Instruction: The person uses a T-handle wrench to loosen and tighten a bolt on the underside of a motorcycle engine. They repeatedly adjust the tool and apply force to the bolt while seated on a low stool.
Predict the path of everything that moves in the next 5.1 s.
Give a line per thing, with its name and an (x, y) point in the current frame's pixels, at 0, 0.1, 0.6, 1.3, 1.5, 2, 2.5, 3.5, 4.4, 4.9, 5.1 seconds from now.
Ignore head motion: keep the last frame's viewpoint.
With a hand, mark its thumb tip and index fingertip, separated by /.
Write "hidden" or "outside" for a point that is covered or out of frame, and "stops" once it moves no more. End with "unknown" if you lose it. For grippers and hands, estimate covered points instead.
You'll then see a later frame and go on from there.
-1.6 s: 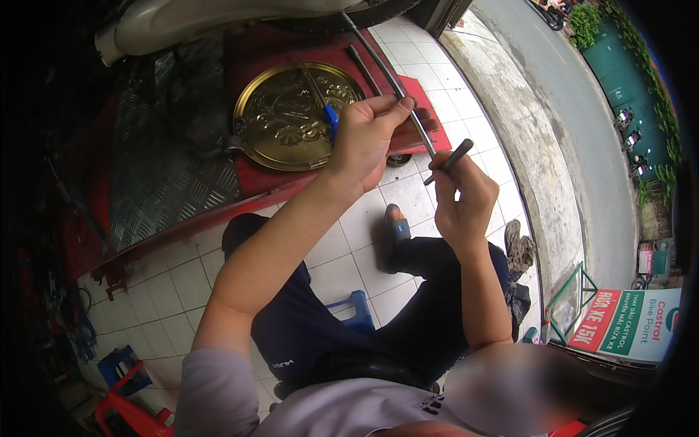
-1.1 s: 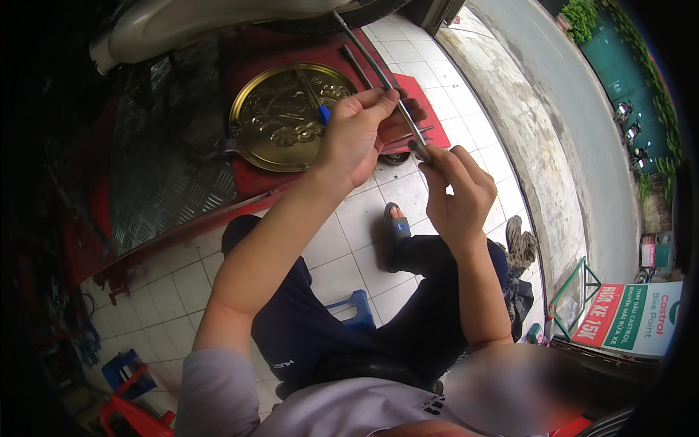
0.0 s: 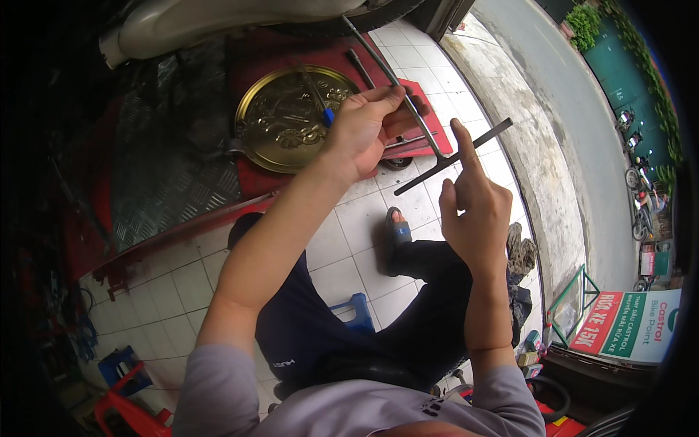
metal T-handle wrench: (405, 98) (406, 98) (397, 95) (401, 92) (396, 90) (394, 92) (395, 94) (447, 108) (431, 123) (409, 116) (408, 111)
small steel bolt: hidden hidden hidden hidden hidden hidden hidden hidden (305, 119) (292, 92) (297, 87)
left hand: (399, 91)/(410, 93) (399, 89)/(411, 91) (388, 80)/(400, 85) (389, 79)/(400, 81) (387, 75)/(399, 77) (385, 77)/(396, 78) (387, 76)/(396, 77) (338, 111)/(337, 104) (304, 125)/(304, 118) (295, 93)/(294, 84) (298, 93)/(297, 83)
right hand: (454, 183)/(452, 126) (465, 170)/(488, 116) (441, 194)/(457, 127) (441, 179)/(456, 133) (444, 161)/(463, 136) (452, 174)/(467, 124) (414, 169)/(423, 173) (507, 140)/(487, 145) (509, 142)/(502, 140) (498, 135)/(497, 138) (492, 134)/(491, 140)

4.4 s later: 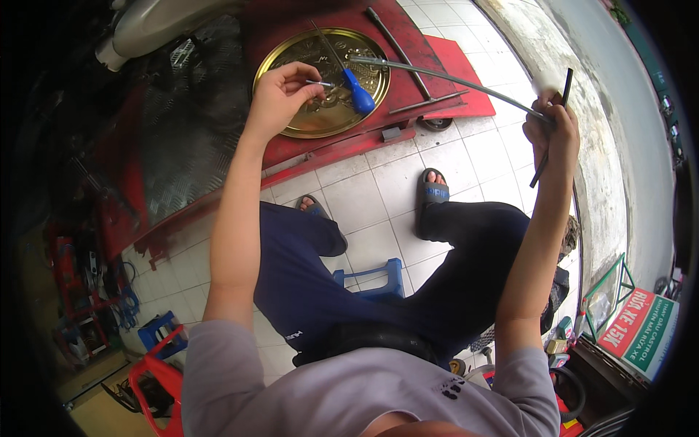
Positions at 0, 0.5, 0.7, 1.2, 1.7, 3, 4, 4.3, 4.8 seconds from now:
metal T-handle wrench: (459, 81) (428, 72) (430, 68) (441, 84) (371, 46) outside (179, 20) (167, 34) (159, 27)
small steel bolt: (320, 83) (300, 58) (304, 52) (315, 67) (234, 8) hidden hidden hidden hidden
left hand: (320, 88)/(320, 81) (302, 58)/(302, 50) (305, 58)/(304, 48) (319, 67)/(321, 60) (248, 19)/(239, 11) outside (317, 146)/(319, 19) (317, 200)/(277, 133) (288, 198)/(175, 129)
right hand: (548, 105)/(539, 102) (534, 96)/(533, 99) (528, 94)/(527, 102) (526, 106)/(526, 106) (494, 109)/(488, 108) (368, 18)/(307, 32) (208, 67)/(221, 106) (157, 41)/(170, 97) (166, 18)/(156, 46)

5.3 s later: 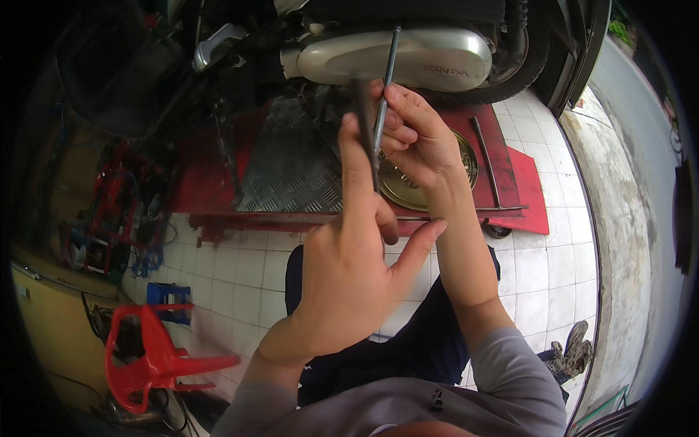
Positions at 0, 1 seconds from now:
left hand: (425, 224)/(366, 138) (403, 194)/(363, 136)
right hand: (393, 86)/(376, 94) (402, 76)/(383, 80)

